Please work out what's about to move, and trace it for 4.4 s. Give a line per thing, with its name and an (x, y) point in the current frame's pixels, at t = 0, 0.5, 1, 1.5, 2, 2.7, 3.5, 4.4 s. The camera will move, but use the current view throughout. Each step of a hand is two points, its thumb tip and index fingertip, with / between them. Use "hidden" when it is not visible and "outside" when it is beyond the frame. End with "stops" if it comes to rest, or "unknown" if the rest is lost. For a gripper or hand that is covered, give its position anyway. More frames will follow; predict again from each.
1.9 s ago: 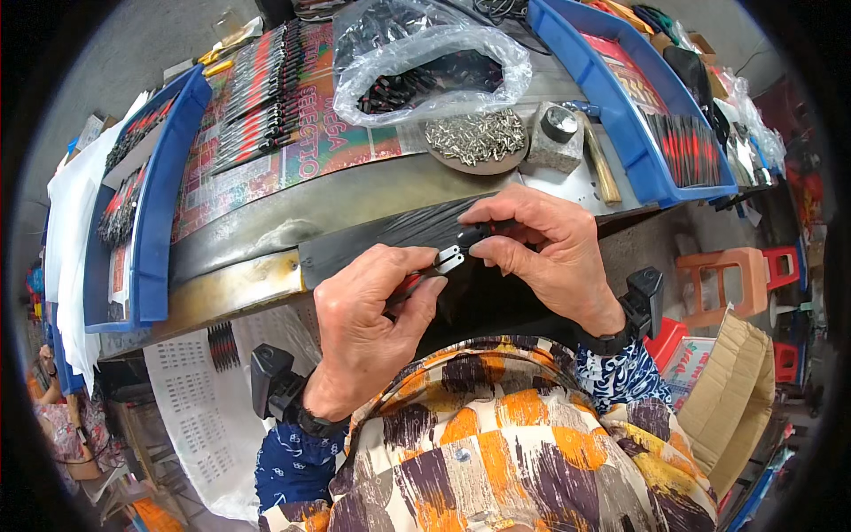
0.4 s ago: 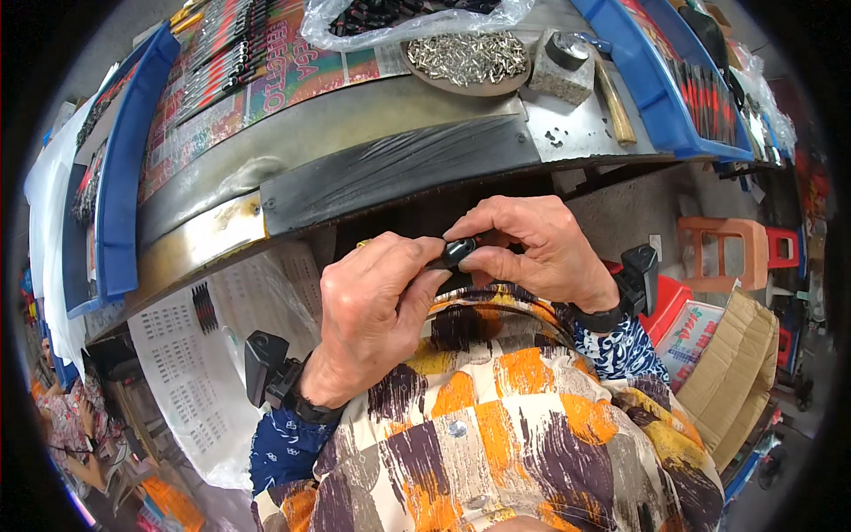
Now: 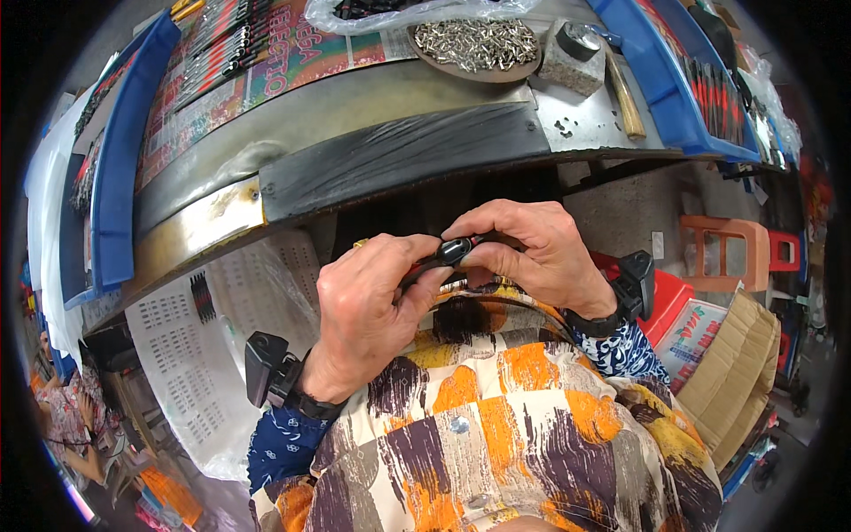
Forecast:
red and black pair of compass legs: (415, 273) (421, 285) (420, 281) (421, 269) (393, 229) (380, 225) (403, 235) hidden
black compass head with red ring: (457, 249) (458, 263) (459, 259) (459, 244) (438, 197) (422, 193) (442, 209) (443, 220)
small silver rivet: hidden hidden hidden hidden hidden hidden (461, 181) (445, 207)
left hand: (436, 270)/(432, 245) (439, 282)/(435, 262) (443, 275)/(440, 253) (441, 263)/(440, 238) (417, 221)/(410, 195) (406, 217)/(395, 194) (421, 237)/(412, 209) (430, 242)/(429, 214)
right hand: (462, 260)/(453, 235) (464, 271)/(455, 251) (465, 268)/(453, 246) (465, 255)/(455, 226) (530, 97)/(537, 74) (504, 87)/(518, 76) (474, 177)/(477, 167) (459, 207)/(464, 192)

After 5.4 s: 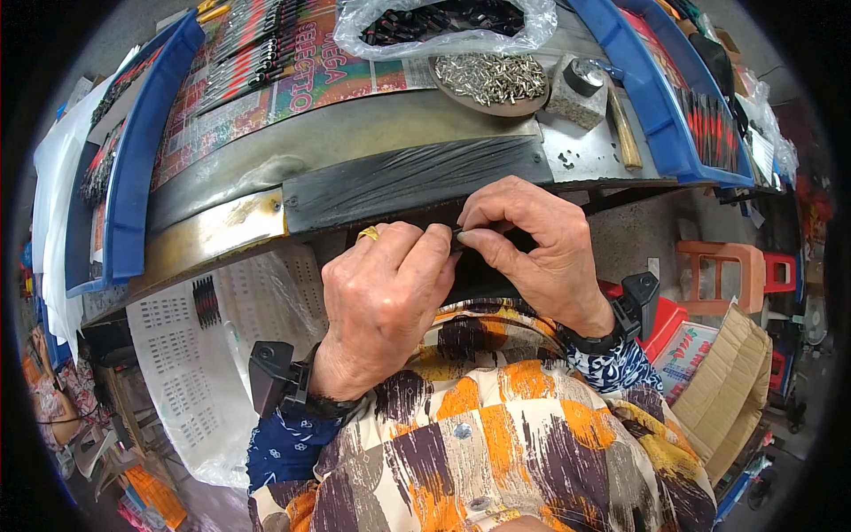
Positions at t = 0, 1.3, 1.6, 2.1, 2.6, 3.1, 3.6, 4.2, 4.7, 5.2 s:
red and black pair of compass legs: hidden hidden hidden hidden (413, 213) (417, 224) (417, 241) (426, 248) hidden hidden
black compass head with red ring: (456, 239) (461, 238) (463, 231) (469, 195) (438, 201) (441, 208) (456, 217) (458, 221) (456, 216) (464, 211)
small silver rivet: (456, 231) (457, 222) (460, 212) hidden hidden hidden hidden hidden hidden hidden
small silver rivet: hidden hidden hidden hidden hidden hidden (486, 197) (470, 225) (461, 220) hidden
left hand: (434, 258)/(440, 234) (444, 250)/(449, 227) (447, 244)/(452, 217) (446, 215)/(448, 188) (419, 222)/(418, 198) (424, 232)/(420, 208) (438, 243)/(429, 218) (441, 246)/(439, 220) (440, 237)/(441, 211) (442, 237)/(443, 207)
right hand: (469, 236)/(475, 220) (469, 218)/(464, 230) (472, 211)/(466, 222) (519, 138)/(521, 115) (519, 128)/(519, 101) (530, 121)/(523, 109) (490, 198)/(498, 186) (471, 236)/(485, 215) (467, 224)/(479, 208) (469, 218)/(470, 193)

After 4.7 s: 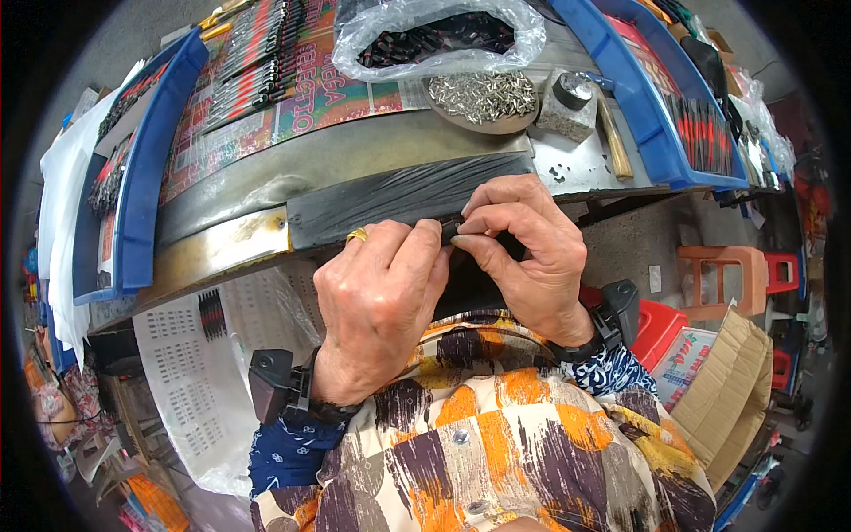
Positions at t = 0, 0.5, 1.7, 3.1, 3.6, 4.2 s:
right hand: (460, 239)/(471, 223) (462, 234)/(464, 210) (466, 219)/(457, 229) (463, 220)/(455, 229) (474, 221)/(460, 237) (466, 219)/(456, 235)

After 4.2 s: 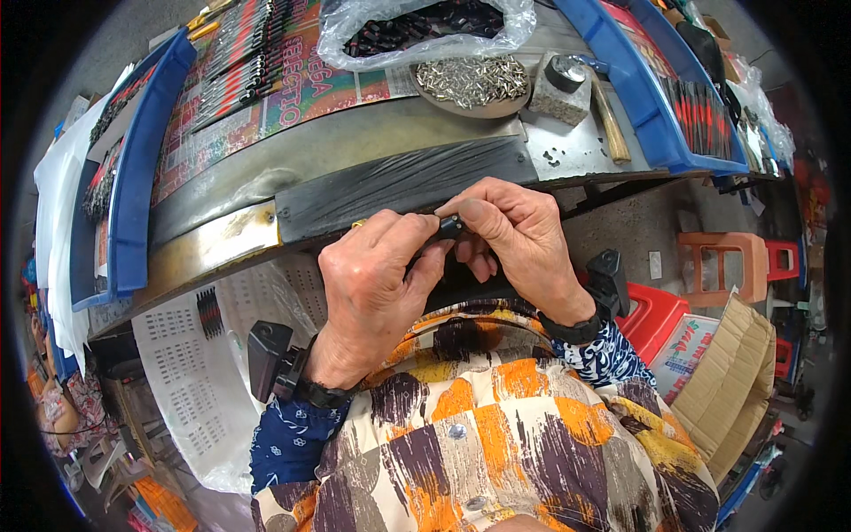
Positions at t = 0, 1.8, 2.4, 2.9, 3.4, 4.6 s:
red and black pair of compass legs: (416, 255) (233, 67) (235, 61) (235, 71) (235, 71) hidden
black compass head with red ring: (449, 227) (263, 56) (264, 50) (259, 54) (259, 54) hidden
left hand: (436, 247)/(432, 228) (241, 72)/(246, 57) (244, 70)/(249, 55) (206, 85)/(211, 73) (120, 142)/(119, 136) (112, 152)/(113, 148)
right hand: (458, 206)/(448, 223) (506, 160)/(497, 152) stops

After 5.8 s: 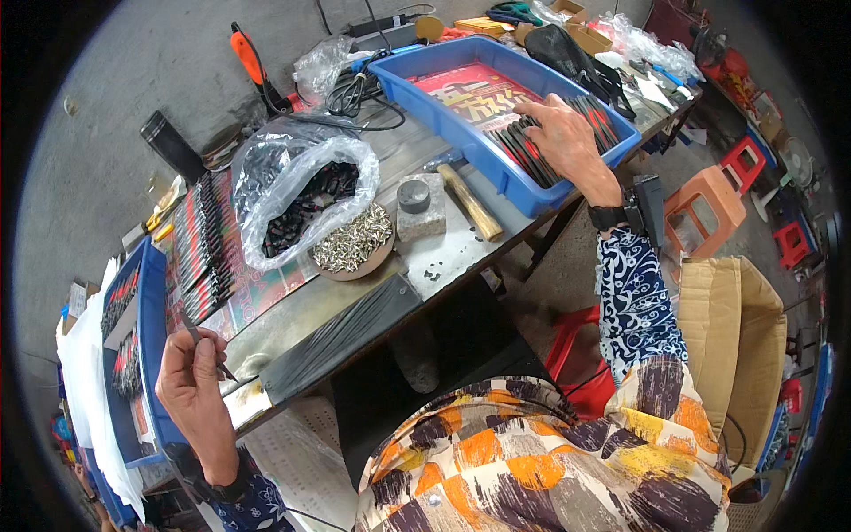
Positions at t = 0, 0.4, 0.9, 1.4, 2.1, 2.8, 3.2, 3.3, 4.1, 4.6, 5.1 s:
red and black compass leg: (206, 346) (240, 348) (264, 362) (310, 369) (360, 380) (367, 378) (370, 379) (370, 379) (345, 351) (271, 277) (263, 255)
red and black compass leg: hidden (541, 137) (547, 144) (457, 223) (378, 371) (380, 372) (383, 374) (383, 373) (359, 344) (285, 268) (273, 250)
left hand: (204, 337)/(210, 344) (238, 342)/(235, 330) (262, 355)/(259, 345) (307, 361)/(307, 351) (354, 370)/(356, 359) (360, 368)/(362, 361) (363, 369)/(367, 360) (363, 368)/(367, 360) (335, 337)/(340, 328) (257, 253)/(264, 240) (248, 227)/(255, 213)
right hand: (534, 129)/(522, 110) (534, 127)/(527, 107) (537, 136)/(545, 127) (444, 247)/(462, 236) (373, 392)/(348, 344) (376, 394)/(348, 341) (378, 396)/(350, 342) (378, 395)/(351, 342) (352, 364)/(324, 309) (272, 294)/(245, 233) (257, 276)/(232, 215)

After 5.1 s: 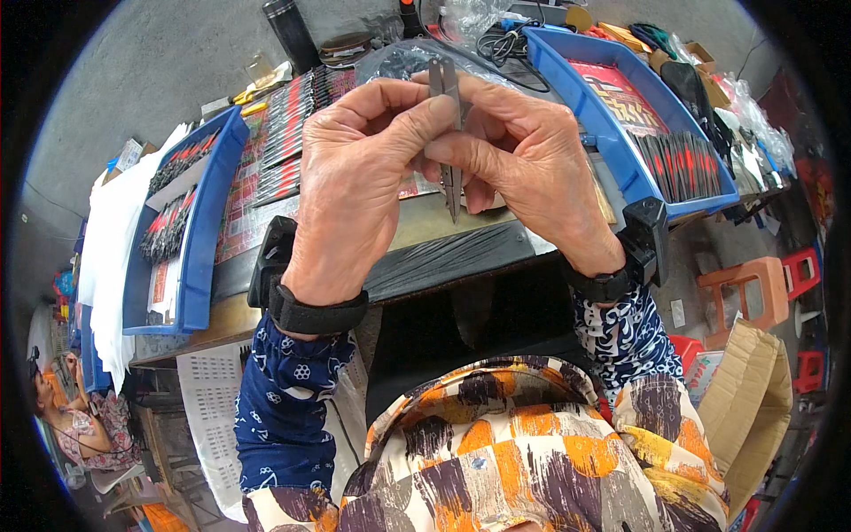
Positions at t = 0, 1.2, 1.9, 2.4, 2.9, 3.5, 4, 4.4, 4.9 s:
red and black compass leg: (440, 137) (444, 202) (460, 261) (438, 262) (404, 266) (390, 270) (398, 281) (427, 297) (441, 303)
red and black compass leg: (455, 137) (456, 201) (468, 261) (445, 265) (408, 271) (394, 275) (402, 287) (431, 303) (444, 309)
black compass head with red ring: hidden hidden hidden hidden hidden hidden (455, 182) (481, 261) (485, 273)
left hand: (445, 101)/(445, 95) (445, 180)/(448, 177) (470, 266)/(463, 247) (448, 263)/(442, 247) (420, 269)/(413, 254) (406, 271)/(399, 259) (414, 288)/(407, 272) (439, 300)/(436, 282) (455, 309)/(449, 292)
right hand: (429, 154)/(416, 86) (440, 212)/(426, 157) (471, 243)/(469, 236) (450, 242)/(450, 236) (453, 126)/(455, 120) (457, 120)/(460, 117) (458, 191)/(451, 168) (480, 274)/(475, 248) (490, 282)/(482, 262)

